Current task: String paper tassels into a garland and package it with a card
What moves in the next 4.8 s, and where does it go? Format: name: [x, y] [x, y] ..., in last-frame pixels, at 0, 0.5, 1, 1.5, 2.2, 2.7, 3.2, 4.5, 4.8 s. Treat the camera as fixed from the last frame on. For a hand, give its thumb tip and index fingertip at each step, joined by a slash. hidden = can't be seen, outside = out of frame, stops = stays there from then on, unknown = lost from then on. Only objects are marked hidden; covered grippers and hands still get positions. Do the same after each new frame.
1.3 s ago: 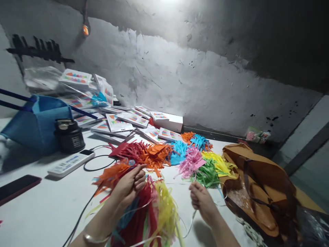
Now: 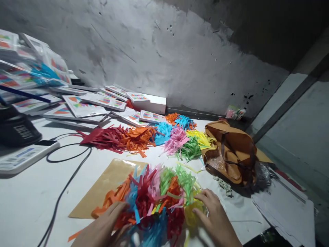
multicolored paper tassel garland: [154, 202] [151, 206] [153, 207] [147, 211] [143, 216] [141, 202] [143, 210] [113, 192] [110, 198]
right hand: [198, 207]/[193, 204] [196, 197]/[194, 204] [201, 196]/[199, 202] [196, 189]/[198, 199] [198, 185]/[197, 189] [159, 213]/[152, 228] [156, 226]/[154, 240] unknown

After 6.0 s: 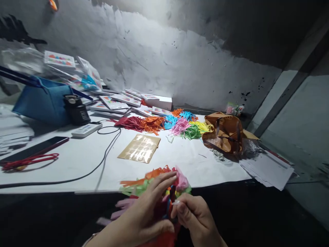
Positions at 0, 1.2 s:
multicolored paper tassel garland: [154, 202] [166, 203]
left hand: [174, 224]/[177, 182] [164, 245]/[170, 184]
right hand: [178, 205]/[173, 223] [166, 207]/[162, 215]

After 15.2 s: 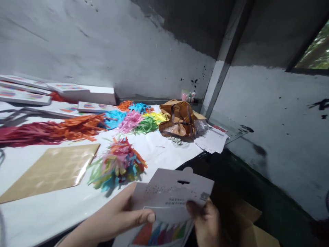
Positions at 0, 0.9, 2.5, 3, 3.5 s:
tassel bunting packaging card: [167, 209] [146, 194] [144, 187] [127, 204] [100, 229]
left hand: [156, 210]/[162, 187] [143, 187]/[149, 182] [135, 178]/[141, 173] unknown
right hand: [192, 203]/[192, 197] [163, 182]/[160, 185] [197, 197]/[200, 192] unknown

